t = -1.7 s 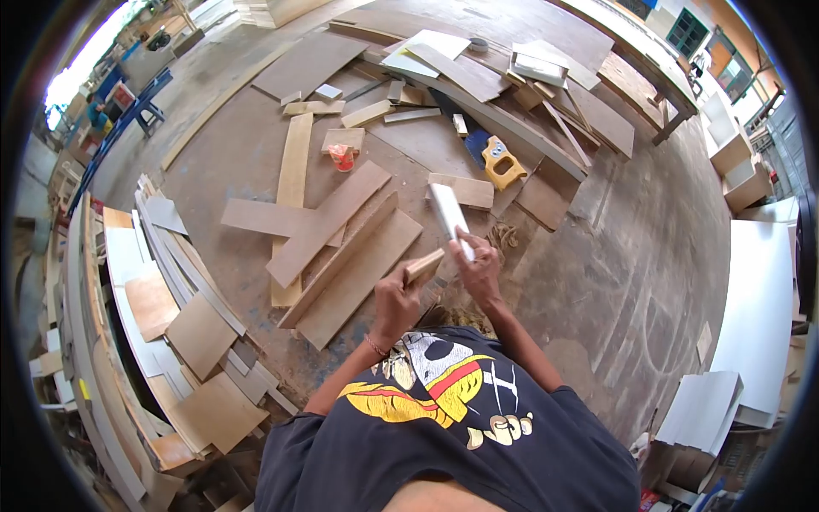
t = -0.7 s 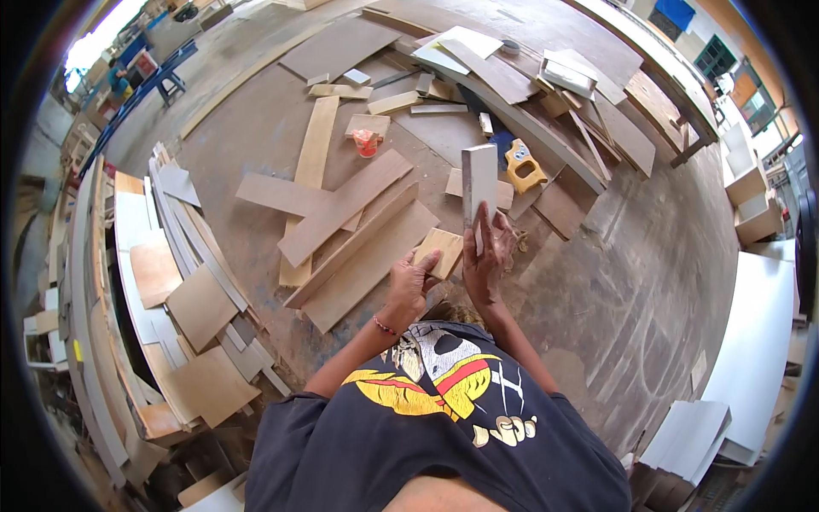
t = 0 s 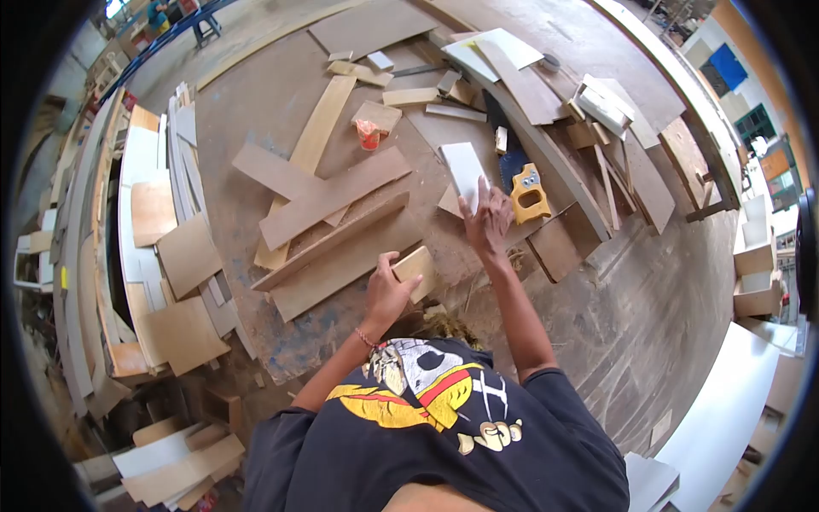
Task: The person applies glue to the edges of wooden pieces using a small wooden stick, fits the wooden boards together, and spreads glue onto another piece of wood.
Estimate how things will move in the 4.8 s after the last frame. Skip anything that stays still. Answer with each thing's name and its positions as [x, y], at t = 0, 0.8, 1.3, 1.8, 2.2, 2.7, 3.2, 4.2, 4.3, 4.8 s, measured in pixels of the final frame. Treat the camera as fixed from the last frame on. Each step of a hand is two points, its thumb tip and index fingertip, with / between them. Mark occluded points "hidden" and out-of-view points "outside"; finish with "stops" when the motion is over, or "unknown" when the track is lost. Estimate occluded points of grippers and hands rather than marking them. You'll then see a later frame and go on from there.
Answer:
small square wooden block: [416, 271] [447, 224] [446, 208] stops
orange glue cup: [369, 134] [369, 134] [369, 134] [369, 134] [372, 127] [369, 127] [366, 130] [351, 136] stops
small wooden glue stick: hidden hidden [378, 128] [384, 125] [381, 116] [379, 115] [382, 126] [436, 150] [434, 179] [423, 204]
left hand: [420, 277]/[395, 253] [442, 229]/[421, 217] [379, 160]/[356, 147] [380, 151]/[361, 127] [378, 136]/[367, 116] [373, 134]/[362, 112] [370, 138]/[358, 118] [352, 147]/[324, 132] [351, 156]/[337, 149] [415, 258]/[397, 233]
right hand: [462, 201]/[483, 178] [402, 149]/[402, 129] [386, 124]/[381, 121] [393, 126]/[391, 121] [393, 121]/[385, 112] [393, 119]/[386, 113] [394, 117]/[394, 118] [440, 170]/[438, 173] [442, 199]/[440, 202] [432, 223]/[427, 223]

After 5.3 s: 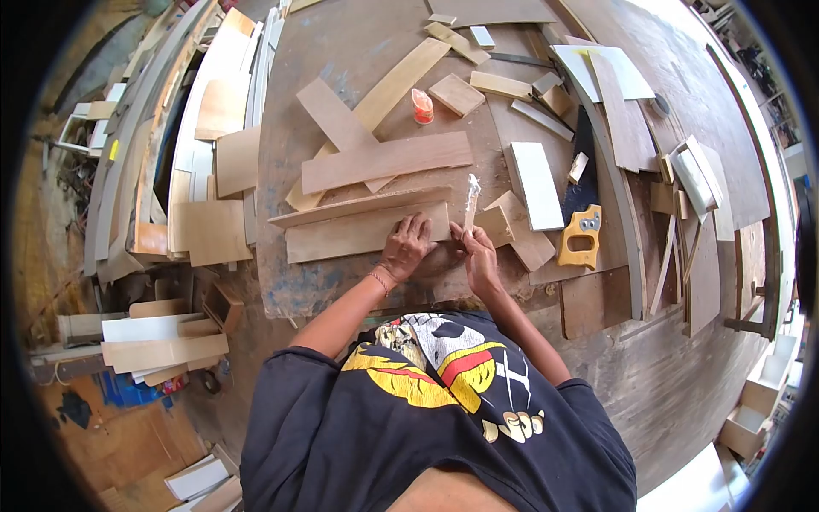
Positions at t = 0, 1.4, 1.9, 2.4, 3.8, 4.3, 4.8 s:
small wooden glue stick: [471, 205] [435, 200] [424, 205] [410, 194] [397, 174] [380, 243] [385, 224]
long thick wooden board: [366, 232] [346, 225] [342, 223] [333, 225] [329, 220] stops
left hand: [433, 246]/[429, 220] [394, 236]/[396, 205] [391, 233]/[389, 201] [378, 237]/[372, 208] [370, 228]/[358, 202] [362, 224]/[352, 194] [361, 222]/[351, 194]
right hand: [466, 230]/[459, 227] [455, 230]/[451, 206] [446, 237]/[440, 214] [433, 221]/[428, 197] [423, 200]/[418, 174] [421, 245]/[405, 226] [422, 240]/[407, 218]

